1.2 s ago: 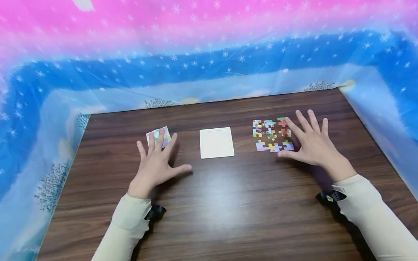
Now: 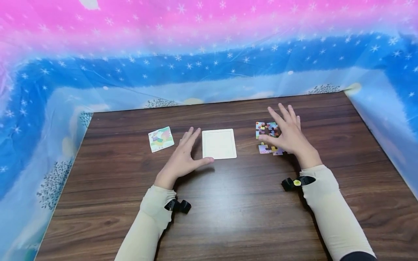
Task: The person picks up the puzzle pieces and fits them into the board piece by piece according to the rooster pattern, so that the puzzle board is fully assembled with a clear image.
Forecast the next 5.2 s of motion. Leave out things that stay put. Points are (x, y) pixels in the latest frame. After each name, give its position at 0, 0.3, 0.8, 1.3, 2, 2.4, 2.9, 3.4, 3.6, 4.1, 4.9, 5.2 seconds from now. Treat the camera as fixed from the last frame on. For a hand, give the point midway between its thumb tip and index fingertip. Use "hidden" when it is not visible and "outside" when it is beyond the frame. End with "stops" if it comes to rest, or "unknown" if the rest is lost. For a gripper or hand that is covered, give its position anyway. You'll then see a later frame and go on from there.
multicolored corner puzzle piece with sun: (260, 125) (260, 125) (260, 125) (260, 125) (258, 124) (258, 123) (257, 124) (257, 123) (257, 123) (256, 123) (235, 131) (229, 137)
right hand: (258, 123) (259, 121) (256, 125) (255, 124) (254, 123) (254, 124) (254, 123) (254, 123) (254, 124) (253, 123) (233, 130) (227, 136)

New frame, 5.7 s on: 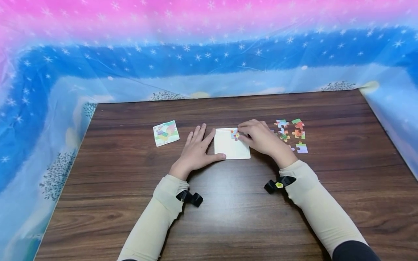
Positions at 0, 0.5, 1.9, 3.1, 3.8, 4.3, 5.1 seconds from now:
multicolored corner puzzle piece with sun: (235, 134) (233, 135) (222, 134) stops
pink and lavender corner puzzle piece: hidden hidden (271, 147) (267, 147) (247, 149) (245, 149) (232, 150)
right hand: (232, 134) (229, 134) (265, 144) (264, 148) (245, 150) (242, 150) (229, 147)

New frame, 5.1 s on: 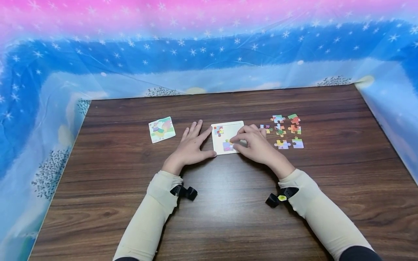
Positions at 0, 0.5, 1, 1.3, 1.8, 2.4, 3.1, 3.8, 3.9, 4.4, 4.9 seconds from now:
pink and lavender corner puzzle piece: (228, 146) (224, 146) stops
green and lavender corner puzzle piece: (298, 144) (298, 144) (298, 144) (298, 144) (298, 144) (298, 144) (296, 141) (251, 136) (245, 137) (239, 142) (240, 144)
right hand: (226, 144) (220, 144) (215, 145) (216, 140) (266, 128) (289, 140) (286, 140) (244, 135) (238, 137) (232, 139) (230, 141)

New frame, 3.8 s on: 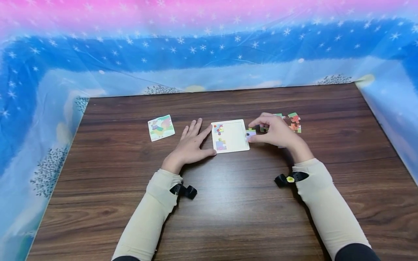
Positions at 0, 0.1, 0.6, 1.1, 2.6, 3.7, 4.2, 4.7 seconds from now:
green and lavender corner puzzle piece: (251, 135) (245, 136) (239, 141) stops
green and red corner puzzle piece: (294, 117) (294, 117) (294, 117) (294, 117) (293, 116) (296, 114) (296, 112) (283, 111)
right hand: (244, 134) (238, 136) (232, 138) (230, 140) (288, 116) (289, 116) (289, 114) (275, 110)

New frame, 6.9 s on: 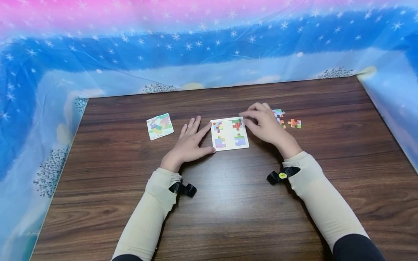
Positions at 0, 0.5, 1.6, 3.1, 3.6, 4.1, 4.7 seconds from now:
light blue edge puzzle piece: (278, 113) (278, 113) (275, 112) (228, 123) stops
right hand: (237, 118) (278, 110) (275, 113) (227, 123) (225, 125) (229, 120) (263, 124)

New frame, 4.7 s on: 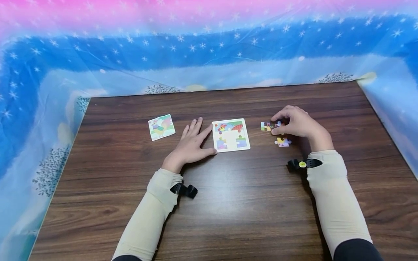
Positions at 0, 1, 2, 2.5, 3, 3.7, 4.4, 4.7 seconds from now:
green, yellow and purple puzzle piece: (266, 126) (252, 126) (220, 136) stops
right hand: (264, 127) (249, 128) (215, 136) (216, 136) (215, 136) (215, 136) (252, 109) (284, 113)

